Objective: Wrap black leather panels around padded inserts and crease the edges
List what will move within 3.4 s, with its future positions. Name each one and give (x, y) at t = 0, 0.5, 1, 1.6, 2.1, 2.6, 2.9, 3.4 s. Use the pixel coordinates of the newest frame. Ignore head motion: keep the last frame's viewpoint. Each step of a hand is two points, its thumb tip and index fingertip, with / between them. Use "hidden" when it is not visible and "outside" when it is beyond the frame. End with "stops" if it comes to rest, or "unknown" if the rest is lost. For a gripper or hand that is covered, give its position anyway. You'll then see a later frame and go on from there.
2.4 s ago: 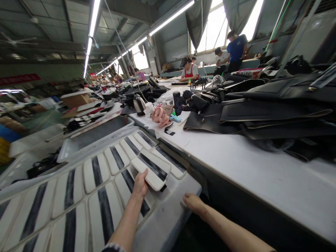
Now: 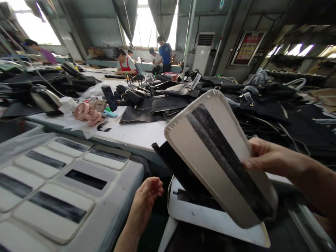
cream padded insert with black stripe: (223, 155) (241, 174) (225, 187) (210, 198) (213, 197) (215, 199) (217, 200) (220, 201)
black leather bag with pale base: (210, 216) (210, 220) (206, 224) (187, 225) (186, 224) (184, 223) (183, 222) (192, 218)
left hand: (151, 181)/(160, 180) (173, 187)/(177, 188) (173, 189)/(177, 188) (171, 186)/(178, 187) unknown
right hand: (243, 165)/(230, 165) (263, 181)/(261, 186) unknown

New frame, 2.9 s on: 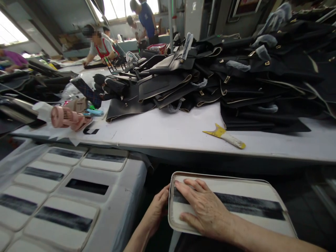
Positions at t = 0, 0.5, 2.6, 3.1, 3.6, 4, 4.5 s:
cream padded insert with black stripe: (229, 205) (234, 205) (238, 197) (244, 202) (245, 199) (239, 198) (236, 197)
black leather bag with pale base: (188, 243) (198, 241) hidden hidden hidden outside outside
left hand: (168, 189)/(175, 182) (176, 195)/(180, 187) (259, 221)/(289, 219) (271, 230)/(296, 224) (287, 229)/(301, 226) (280, 226)/(295, 218) (278, 226)/(290, 212)

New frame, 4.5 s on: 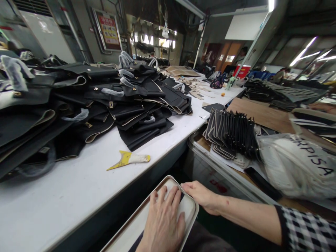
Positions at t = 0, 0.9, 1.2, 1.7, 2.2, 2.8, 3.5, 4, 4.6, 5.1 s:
cream padded insert with black stripe: (152, 224) (154, 223) (159, 220) (159, 217) (152, 230) (145, 237) (150, 232) (158, 217) (156, 220) (153, 222)
black leather bag with pale base: (196, 234) (195, 234) (195, 230) (194, 227) (193, 239) (188, 229) (194, 219) (195, 213) (167, 203) (148, 195)
left hand: (181, 214)/(183, 192) (181, 213)/(182, 193) (165, 181)/(172, 175) (167, 176)/(173, 180) (159, 183)/(166, 177) (127, 216)/(130, 208) (144, 206)/(149, 200) (150, 199)/(157, 193) unknown
right hand: (179, 185)/(180, 196) (179, 185)/(180, 196) (179, 185)/(180, 196) (178, 184)/(180, 195) (178, 188)/(183, 198) (175, 190)/(174, 197) (156, 190)/(159, 192) (151, 174)/(155, 185) unknown

